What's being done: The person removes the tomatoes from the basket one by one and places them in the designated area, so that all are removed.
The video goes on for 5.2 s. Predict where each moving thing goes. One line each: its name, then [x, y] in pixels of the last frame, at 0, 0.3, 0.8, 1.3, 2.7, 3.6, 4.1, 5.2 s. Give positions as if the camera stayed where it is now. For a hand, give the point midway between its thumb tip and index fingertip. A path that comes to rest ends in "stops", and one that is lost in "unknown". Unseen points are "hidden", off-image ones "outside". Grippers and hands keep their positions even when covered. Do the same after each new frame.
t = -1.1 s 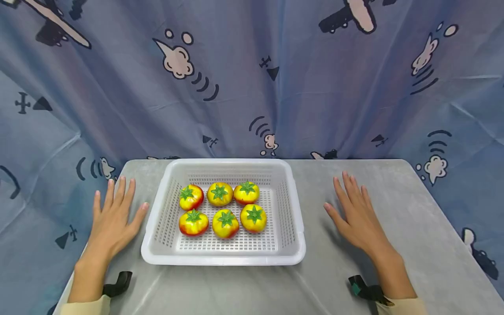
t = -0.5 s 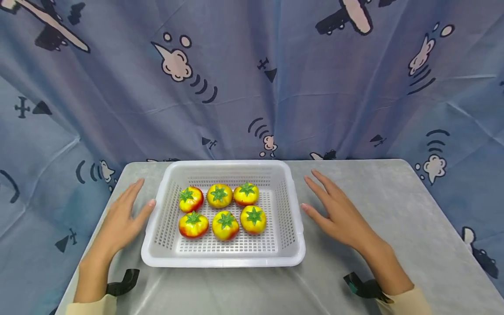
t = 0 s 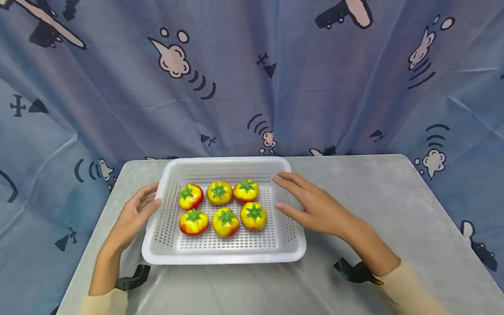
yellow-red tomato: [254, 216] [254, 216] [254, 216] [253, 218] [247, 217] [264, 196] [277, 183] [311, 176]
right hand: [282, 193] [270, 196] [261, 206] [255, 216] [251, 219] [267, 198] [283, 184] [318, 176]

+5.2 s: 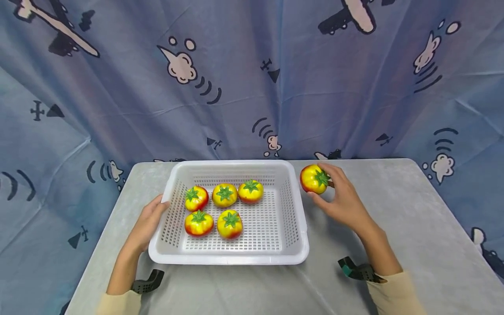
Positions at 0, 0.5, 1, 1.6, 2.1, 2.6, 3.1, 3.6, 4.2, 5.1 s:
yellow-red tomato: [314, 179] [314, 187] [315, 193] stops
right hand: [322, 179] [322, 186] [320, 191] [321, 191] [320, 190] [320, 189] [325, 181] [313, 173] [291, 172] [263, 178]

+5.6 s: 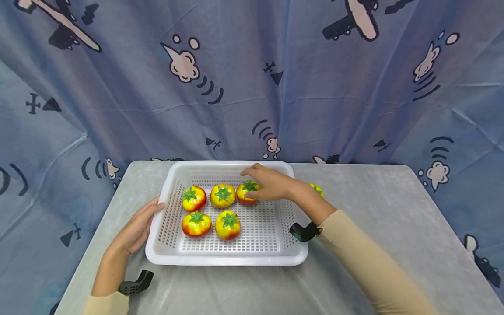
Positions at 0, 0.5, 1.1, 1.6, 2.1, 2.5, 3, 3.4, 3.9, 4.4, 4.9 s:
yellow-red tomato: [249, 192] [248, 193] [248, 199] [247, 202] [249, 200] [254, 198] [265, 193] [277, 186] [297, 185] [323, 189] [337, 191]
right hand: [252, 185] [252, 192] [253, 198] [254, 203] [255, 201] [259, 201] [269, 195] [283, 186] [305, 185] [329, 189] [344, 190]

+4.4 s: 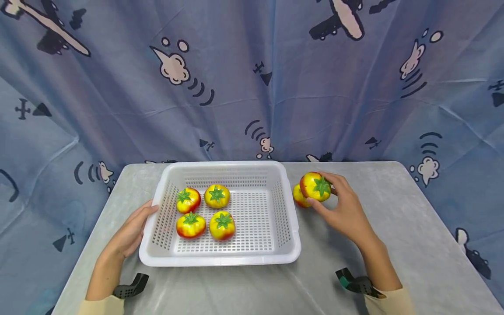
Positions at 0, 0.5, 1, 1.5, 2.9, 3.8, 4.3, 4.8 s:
yellow-red tomato: [315, 186] [329, 188] [332, 190] [331, 194] stops
right hand: [321, 187] [336, 187] [338, 189] [337, 192] [336, 193] [337, 192] [341, 188] [338, 184]

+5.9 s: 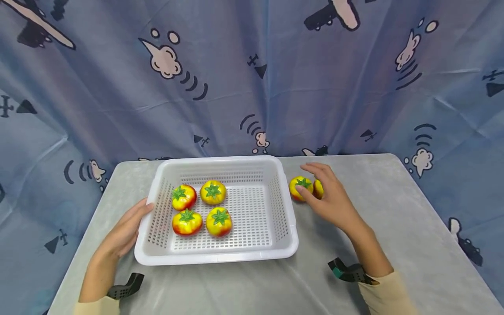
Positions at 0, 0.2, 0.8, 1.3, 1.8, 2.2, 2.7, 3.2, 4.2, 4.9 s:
yellow-red tomato: [213, 192] [213, 192] [213, 192] [213, 192] [213, 192] [212, 192] [213, 194] [217, 193] [229, 185] [242, 181]
right hand: [307, 179] [296, 176] [259, 175] [234, 179] [224, 186] [218, 190] [219, 194] [221, 194] [232, 187] [247, 184]

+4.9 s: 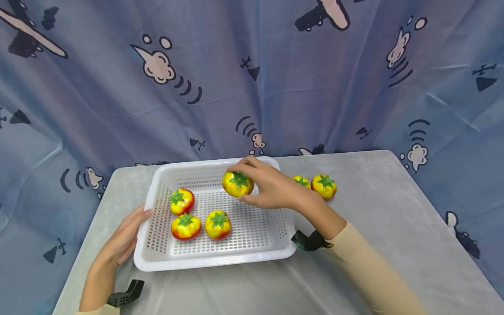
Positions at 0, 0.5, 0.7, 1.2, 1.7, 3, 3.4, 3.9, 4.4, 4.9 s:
yellow-red tomato: [238, 183] [247, 182] [254, 181] [274, 178] [303, 178] [346, 177] [348, 180] [349, 184] [347, 187] [346, 188]
right hand: [244, 185] [252, 185] [258, 185] [279, 180] [307, 179] [351, 175] [354, 177] [354, 182] [351, 184] [348, 185]

